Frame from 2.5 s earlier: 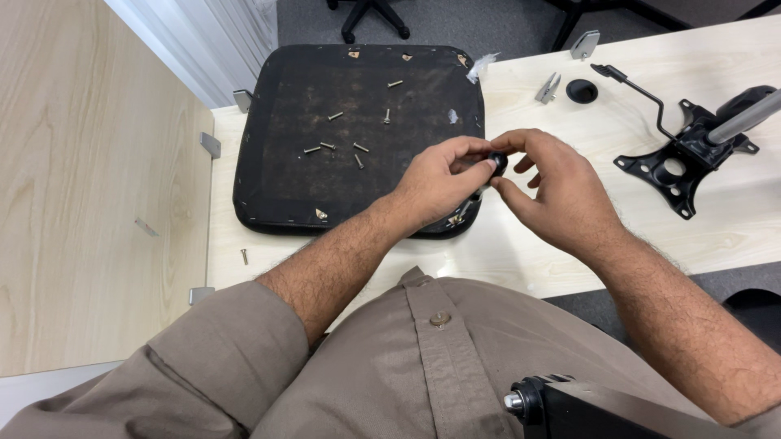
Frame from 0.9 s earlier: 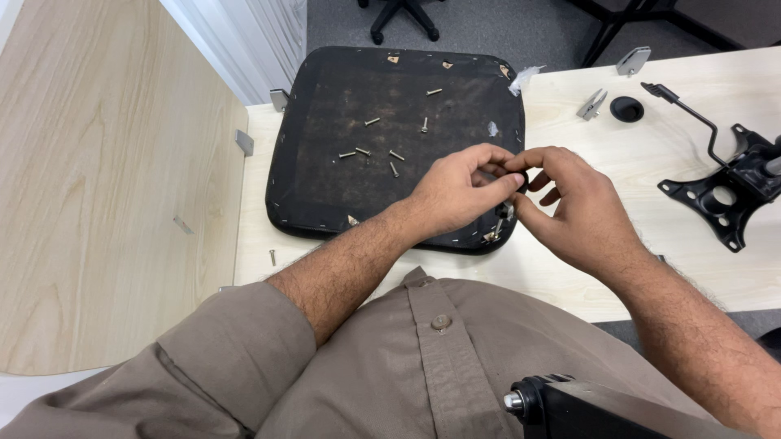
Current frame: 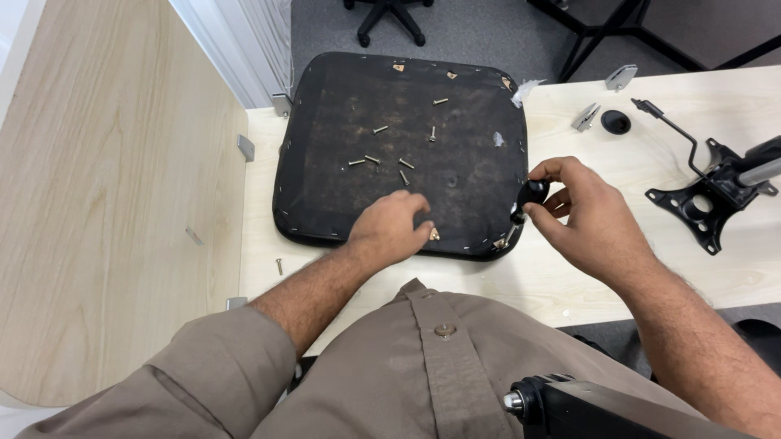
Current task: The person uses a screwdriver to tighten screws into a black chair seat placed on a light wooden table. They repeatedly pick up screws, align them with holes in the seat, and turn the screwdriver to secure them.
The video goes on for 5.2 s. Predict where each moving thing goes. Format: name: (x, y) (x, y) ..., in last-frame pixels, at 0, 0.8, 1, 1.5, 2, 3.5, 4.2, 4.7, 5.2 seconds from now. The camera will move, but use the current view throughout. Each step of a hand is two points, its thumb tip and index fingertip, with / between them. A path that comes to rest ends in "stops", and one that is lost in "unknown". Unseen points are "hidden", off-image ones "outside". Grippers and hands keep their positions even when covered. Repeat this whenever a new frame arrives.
black chair seat: (403, 155) (394, 141) (396, 143) (394, 142) (395, 142) (396, 155) stops
black-handled screwdriver: (527, 201) (509, 205) (508, 206) (506, 204) (497, 210) (477, 215) (481, 212) stops
left hand: (427, 230)/(420, 214) (354, 225)/(374, 198) (350, 228)/(375, 199) (354, 247)/(371, 208) (349, 252)/(348, 209) (483, 211)/(479, 194) (488, 205)/(474, 197) (482, 197)/(477, 185) (485, 194)/(481, 182)
right hand: (532, 211)/(539, 183) (514, 213)/(524, 184) (511, 215)/(520, 183) (499, 209)/(513, 186) (493, 219)/(499, 190) (479, 223)/(477, 195) (481, 217)/(485, 194) (479, 214)/(476, 187) (482, 213)/(475, 184)

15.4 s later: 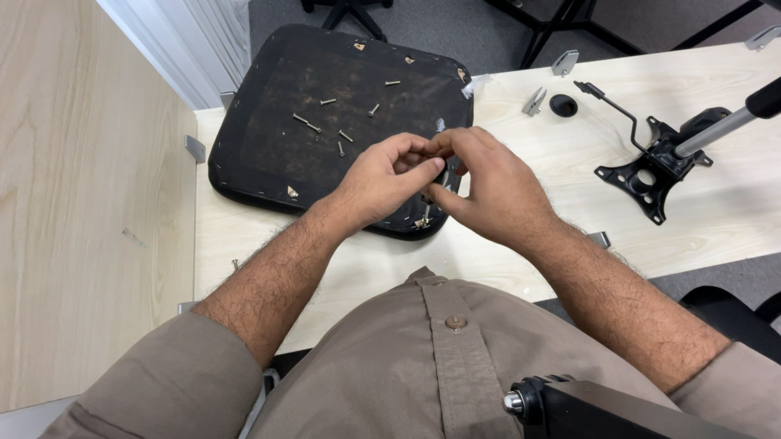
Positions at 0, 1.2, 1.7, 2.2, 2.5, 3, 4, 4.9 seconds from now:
left hand: (437, 164)/(434, 157) (448, 166)/(449, 147) (444, 169)/(444, 154) (444, 173)/(440, 153) (449, 179)/(433, 171) (419, 202)/(413, 198) (423, 225)/(425, 220) (417, 230)/(419, 228)
right hand: (430, 188)/(434, 151) (441, 184)/(435, 156) (439, 186)/(432, 154) (439, 188)/(433, 152) (440, 189)/(439, 161) (440, 183)/(448, 150) (426, 184)/(436, 169) (432, 189)/(441, 164)

